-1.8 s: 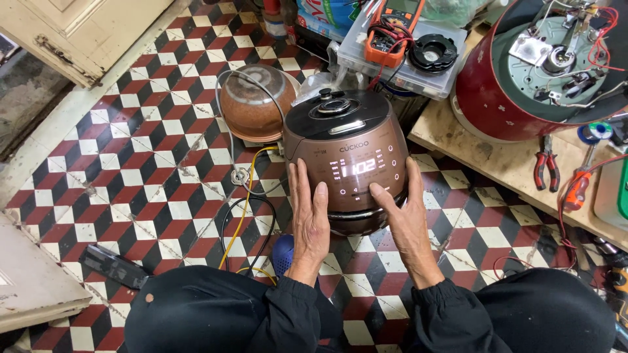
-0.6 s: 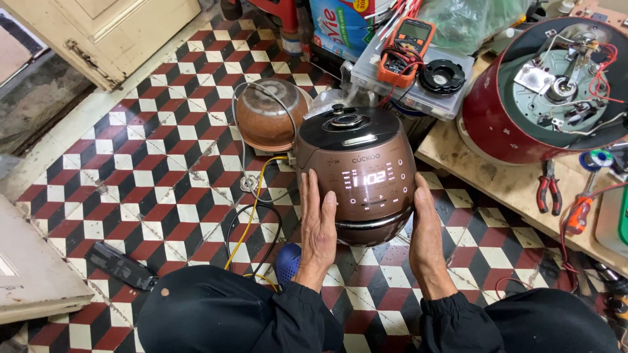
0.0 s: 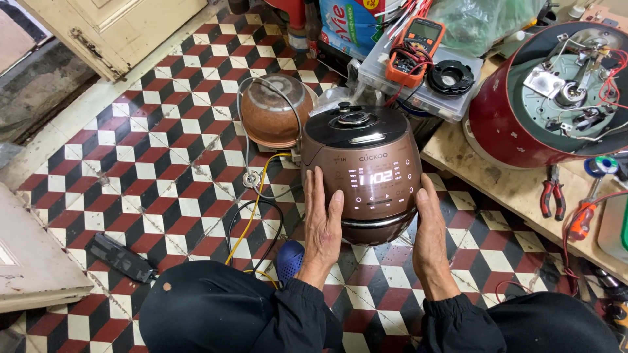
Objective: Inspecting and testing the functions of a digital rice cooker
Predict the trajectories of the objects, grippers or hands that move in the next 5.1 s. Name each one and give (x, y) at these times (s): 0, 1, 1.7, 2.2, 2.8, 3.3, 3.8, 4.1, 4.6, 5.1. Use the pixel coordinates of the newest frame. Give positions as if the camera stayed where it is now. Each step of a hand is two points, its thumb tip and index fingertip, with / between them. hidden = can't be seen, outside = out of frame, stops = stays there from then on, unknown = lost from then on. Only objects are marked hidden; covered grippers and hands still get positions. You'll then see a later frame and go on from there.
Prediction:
right hand: (418, 195)/(424, 175) (386, 197)/(424, 176) (416, 191)/(425, 174) (420, 191)/(424, 173) stops

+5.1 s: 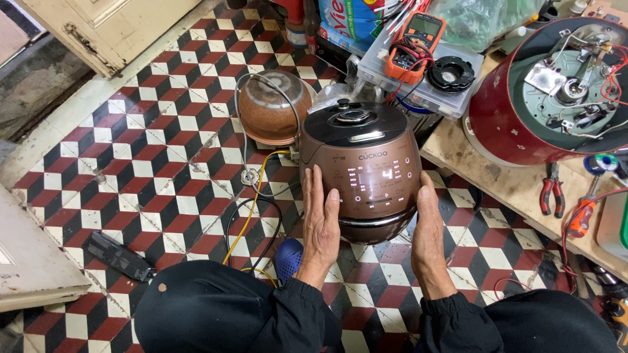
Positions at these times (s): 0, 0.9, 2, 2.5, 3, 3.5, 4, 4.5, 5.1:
brown Cuckoo digital rice cooker: (361, 172) (357, 171) (345, 167) (355, 168) (375, 168) (391, 165) (395, 162) (380, 166) (358, 169)
left hand: (335, 193)/(316, 166) (332, 191)/(312, 165) (341, 193)/(307, 165) (354, 198)/(313, 168) (385, 174)/(328, 146) (364, 170)/(335, 148) (356, 169)/(334, 147) (333, 177)/(320, 156) (321, 183)/(305, 172)
right hand: (422, 192)/(425, 173) (419, 187)/(420, 168) (409, 184)/(400, 162) (423, 185)/(413, 164) (440, 192)/(429, 177) (453, 188)/(434, 173) (459, 186)/(436, 171) (448, 187)/(434, 170) (423, 185)/(419, 167)

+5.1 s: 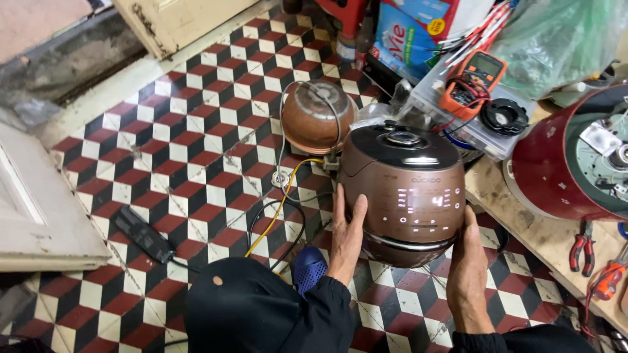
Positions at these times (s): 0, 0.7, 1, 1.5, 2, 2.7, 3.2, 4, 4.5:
brown Cuckoo digital rice cooker: (401, 194) (390, 191) (388, 190) (387, 189) (386, 190) (388, 191) (392, 192) (400, 195) (402, 194)
left hand: (362, 201)/(341, 187) (370, 216)/(337, 189) (375, 224)/(336, 188) (380, 232)/(337, 188) (379, 226)/(337, 188) (377, 215)/(337, 188) (384, 227)/(343, 190) (387, 201)/(343, 184) (378, 191)/(344, 183)
right hand: (474, 223)/(463, 202) (458, 219)/(457, 195) (455, 217)/(454, 194) (450, 216)/(450, 193) (449, 217)/(451, 195) (453, 218)/(455, 195) (456, 216)/(457, 192) (467, 221)/(468, 201) (469, 220)/(468, 199)

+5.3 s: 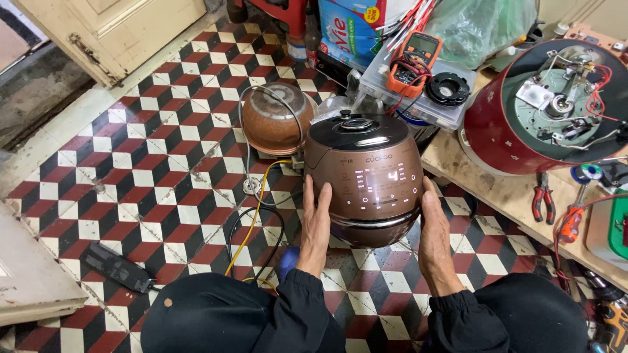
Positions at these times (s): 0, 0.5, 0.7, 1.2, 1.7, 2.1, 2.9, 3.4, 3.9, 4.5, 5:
left hand: (328, 184)/(307, 177) (329, 191)/(306, 178) (334, 192)/(305, 178) stops
right hand: (425, 193)/(425, 174) (430, 192)/(423, 176) (434, 192)/(426, 177) (433, 196)/(425, 180) (426, 196)/(426, 179) (408, 197)/(429, 177) (418, 198)/(428, 178) (407, 198)/(424, 181) (419, 193)/(425, 180) (395, 199)/(423, 180) (392, 197)/(422, 180)

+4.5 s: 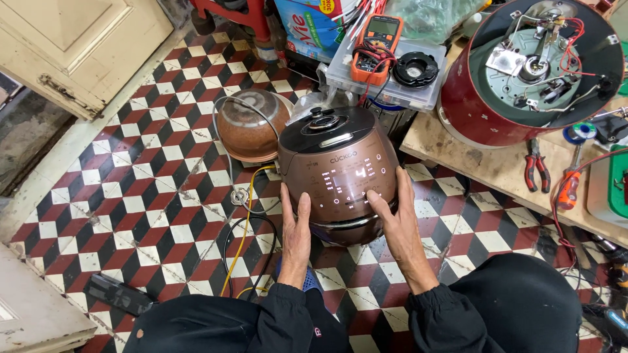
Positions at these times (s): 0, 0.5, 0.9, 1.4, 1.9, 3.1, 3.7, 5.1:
right hand: (365, 194)/(397, 168) (361, 192)/(397, 168) (372, 190)/(396, 171) (379, 189)/(397, 171) (361, 193)/(396, 169) (380, 188)/(397, 173) (387, 186)/(397, 170) (404, 195)/(403, 176)

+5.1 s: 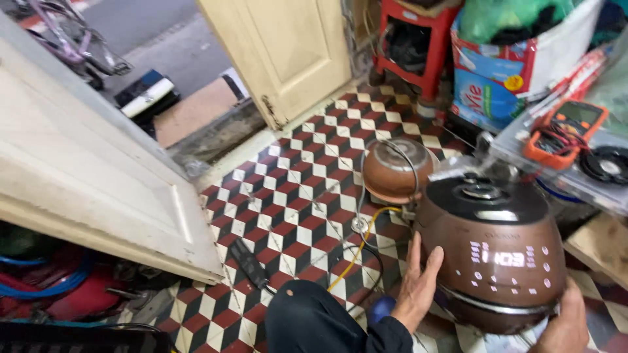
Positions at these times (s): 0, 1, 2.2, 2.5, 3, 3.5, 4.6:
brown Cuckoo digital rice cooker: (489, 251) (484, 275) (488, 271) (491, 272) (494, 273) (505, 280) (505, 280)
left hand: (438, 252)/(417, 237) (443, 235)/(430, 219) (459, 251)/(423, 249) (458, 261)/(423, 263) (461, 270)/(423, 269) (526, 310)/(507, 258) (533, 309)/(527, 268)
right hand: (553, 297)/(558, 275) (566, 347)/(545, 332) (570, 303)/(541, 307) (569, 296)/(537, 301) (599, 318)/(568, 316) (575, 346)/(605, 347) (560, 345)/(601, 350)

